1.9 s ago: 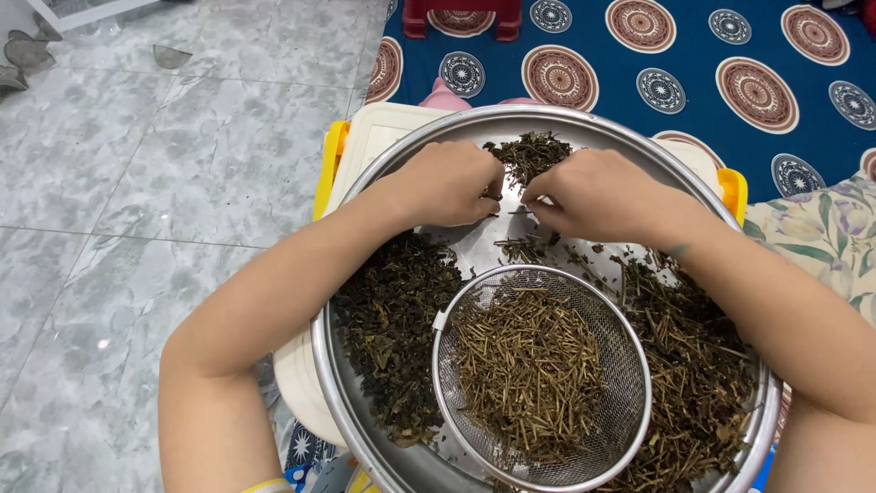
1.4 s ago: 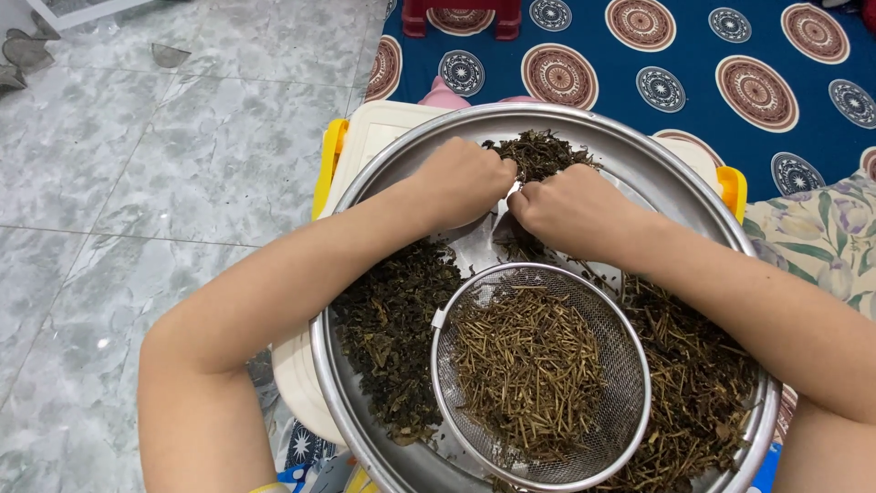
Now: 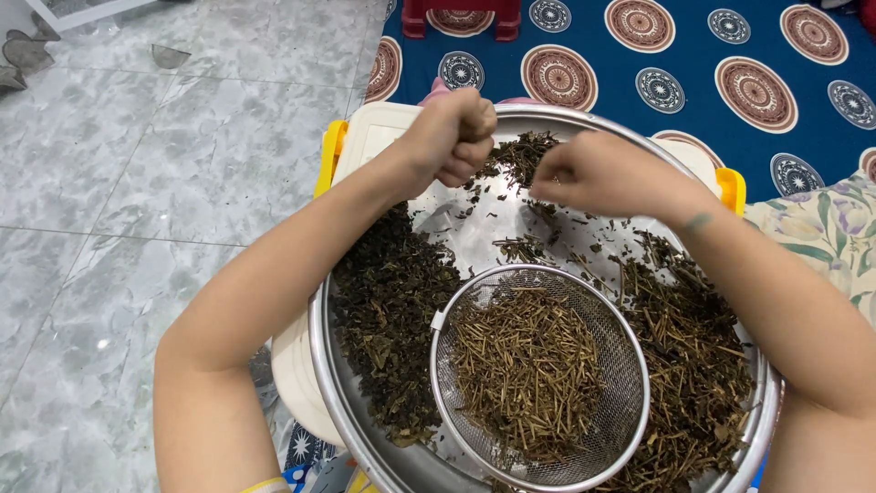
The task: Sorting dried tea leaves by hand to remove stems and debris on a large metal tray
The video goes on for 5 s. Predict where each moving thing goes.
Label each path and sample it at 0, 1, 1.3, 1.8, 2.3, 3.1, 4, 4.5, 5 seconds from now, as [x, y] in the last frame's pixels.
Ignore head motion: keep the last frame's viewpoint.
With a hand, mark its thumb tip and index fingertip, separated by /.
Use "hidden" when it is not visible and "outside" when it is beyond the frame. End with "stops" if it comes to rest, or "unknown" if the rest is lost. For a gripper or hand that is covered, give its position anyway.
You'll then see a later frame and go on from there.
small bunch of dried tea stems: hidden hidden hidden hidden hidden hidden [601, 132] [599, 182] [596, 246]
left hand: [481, 119]/[465, 122] [516, 171]/[513, 178] [519, 178]/[520, 164] [511, 121]/[514, 130] [507, 139]/[500, 150] [508, 197]/[506, 194] [509, 117]/[515, 144] [502, 107]/[510, 135] [499, 103]/[507, 132]
right hand: [538, 183]/[543, 196] [530, 180]/[550, 188] [537, 168]/[546, 178] [546, 169]/[546, 166] [536, 215]/[536, 212] [555, 210]/[563, 203] [581, 92]/[588, 114] [533, 190]/[514, 176] [517, 187]/[538, 182]

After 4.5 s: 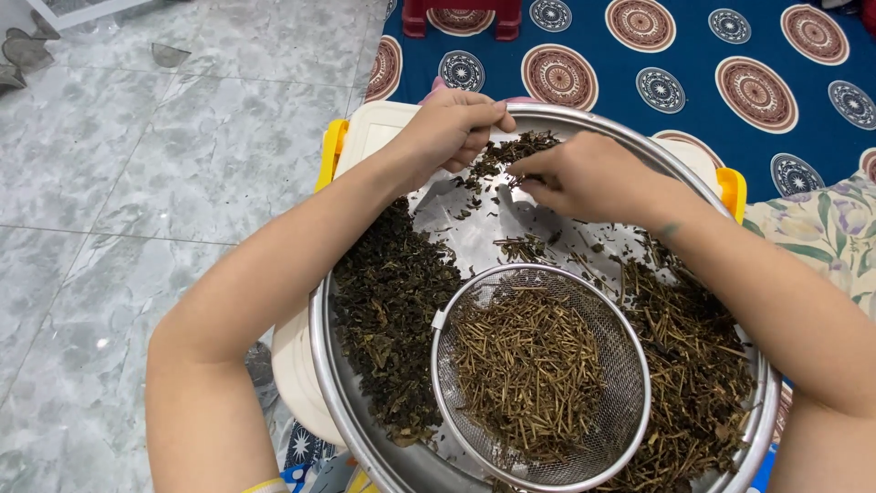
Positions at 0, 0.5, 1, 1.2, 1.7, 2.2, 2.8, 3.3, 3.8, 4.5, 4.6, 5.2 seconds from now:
small bunch of dried tea stems: [600, 181] [597, 245] [593, 327] hidden hidden hidden hidden hidden hidden hidden hidden hidden
left hand: [503, 105]/[511, 133] [500, 101]/[507, 130] [501, 104]/[507, 132] [509, 106]/[516, 136] [577, 312]/[570, 334] [550, 258]/[608, 281] [554, 412]/[586, 415] [472, 219]/[472, 207] [472, 198]/[465, 182] [510, 228]/[522, 225] [532, 303]/[546, 301] [436, 211]/[429, 198]
right hand: [533, 189]/[514, 175] [517, 185]/[538, 181] [558, 374]/[531, 372] [583, 365]/[542, 356] [592, 242]/[589, 217] [592, 215]/[597, 211] [588, 230]/[605, 218] [616, 296]/[593, 285] [608, 222]/[598, 207] [607, 223]/[609, 215] [623, 256]/[611, 246] [633, 248]/[615, 230]

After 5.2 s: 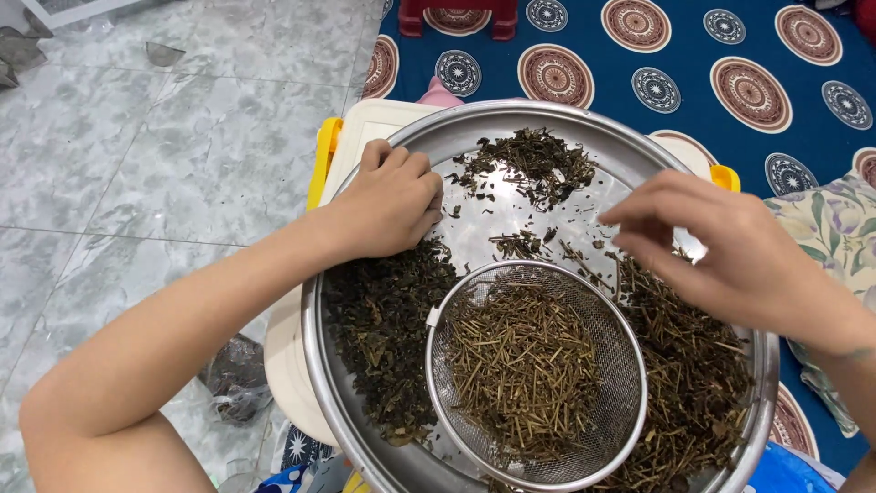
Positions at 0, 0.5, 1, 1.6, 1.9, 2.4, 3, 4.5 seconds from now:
left hand: [434, 210]/[427, 197] [470, 244]/[468, 244] [489, 245]/[508, 236] [507, 176]/[508, 171] [505, 175]/[508, 166] [512, 182]/[506, 162] [511, 132]/[512, 148] [512, 203]/[521, 201]
right hand: [631, 246]/[612, 228] [606, 217]/[588, 194] [607, 203]/[599, 195] [566, 231]/[563, 226] [549, 122]/[548, 112] [541, 126]/[541, 120] [539, 188]/[534, 190] [576, 203]/[566, 207]

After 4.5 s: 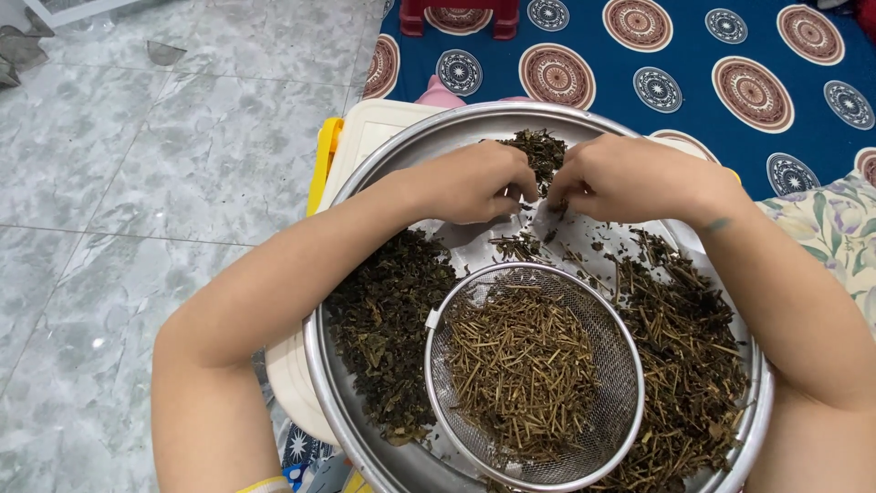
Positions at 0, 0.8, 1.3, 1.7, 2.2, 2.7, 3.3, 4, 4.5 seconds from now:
left hand: [514, 204]/[523, 202] [535, 349]/[571, 353] [511, 212]/[511, 205] [507, 219]/[503, 205] [506, 215]/[509, 208] [498, 206]/[510, 192] [497, 211]/[499, 197] [498, 199]/[499, 184] [494, 199]/[488, 185]
right hand: [578, 204]/[568, 207] [557, 194]/[557, 195] [542, 192]/[567, 184] [553, 191]/[565, 184] [561, 183]/[571, 178] [559, 179]/[557, 173] [542, 179]/[550, 174] [528, 179]/[541, 179] [578, 314]/[584, 309]

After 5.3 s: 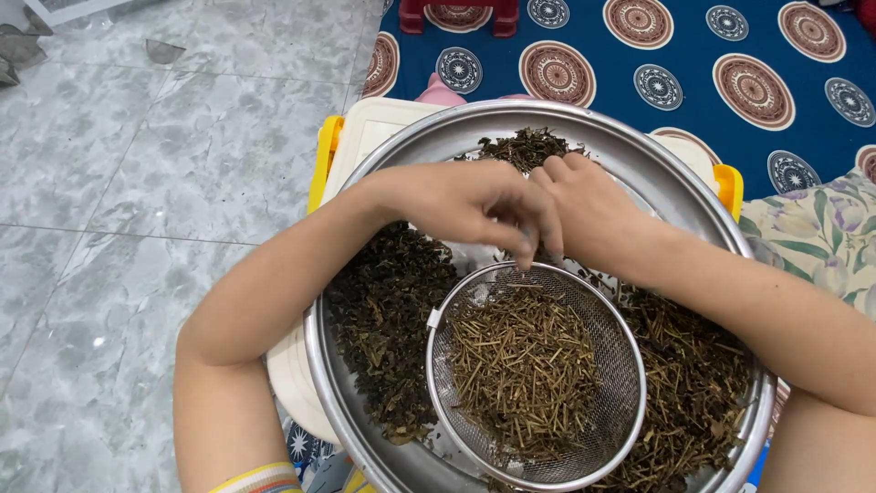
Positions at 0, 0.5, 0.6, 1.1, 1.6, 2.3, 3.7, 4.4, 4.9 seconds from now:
left hand: [524, 249]/[546, 258] [501, 144]/[512, 146] [497, 143]/[509, 143] [495, 143]/[506, 147] [485, 137]/[495, 132] [500, 171]/[500, 155] [492, 103]/[510, 114] [520, 122]/[520, 123] [520, 107]/[521, 112]
right hand: [541, 208]/[550, 204] [556, 183]/[561, 180] [554, 190]/[574, 176] [558, 190]/[571, 192] [551, 299]/[565, 287] [551, 168]/[549, 160] [511, 173]/[520, 169] [529, 126]/[521, 140] [531, 123]/[517, 127]

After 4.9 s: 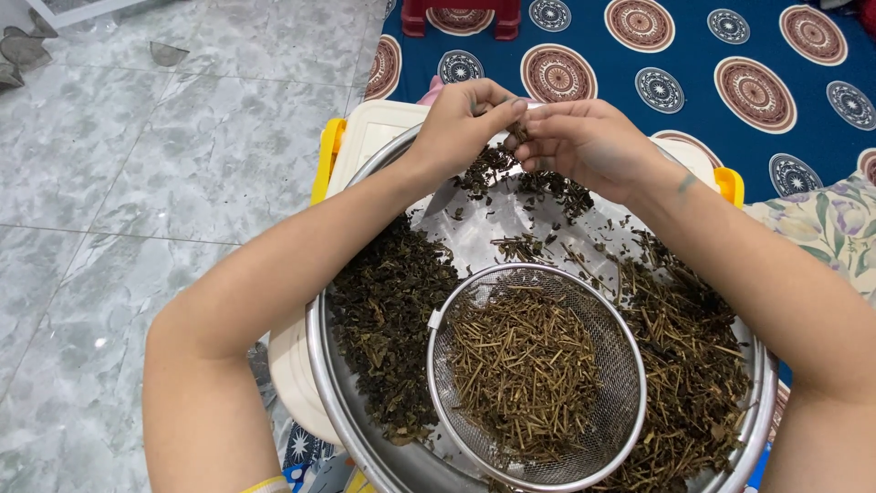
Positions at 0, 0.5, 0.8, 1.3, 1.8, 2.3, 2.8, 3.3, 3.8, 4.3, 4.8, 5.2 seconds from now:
left hand: [520, 108]/[521, 113] [490, 79]/[497, 103] [507, 112]/[531, 142] [524, 74]/[485, 132] [551, 157]/[549, 188] [483, 168]/[478, 162] [475, 156]/[477, 153] [494, 136]/[495, 138] [485, 90]/[469, 118] [479, 153]/[470, 162] [483, 171]/[481, 169] [506, 146]/[504, 157]
right hand: [532, 124]/[518, 128] [527, 129]/[516, 127] [519, 126]/[507, 106] [533, 160]/[528, 154] [520, 152]/[523, 162] [530, 156]/[520, 159] [503, 179]/[502, 171] [518, 160]/[517, 157] [516, 126]/[501, 118] [530, 159]/[509, 156] [532, 155]/[517, 156] [513, 143]/[505, 135]

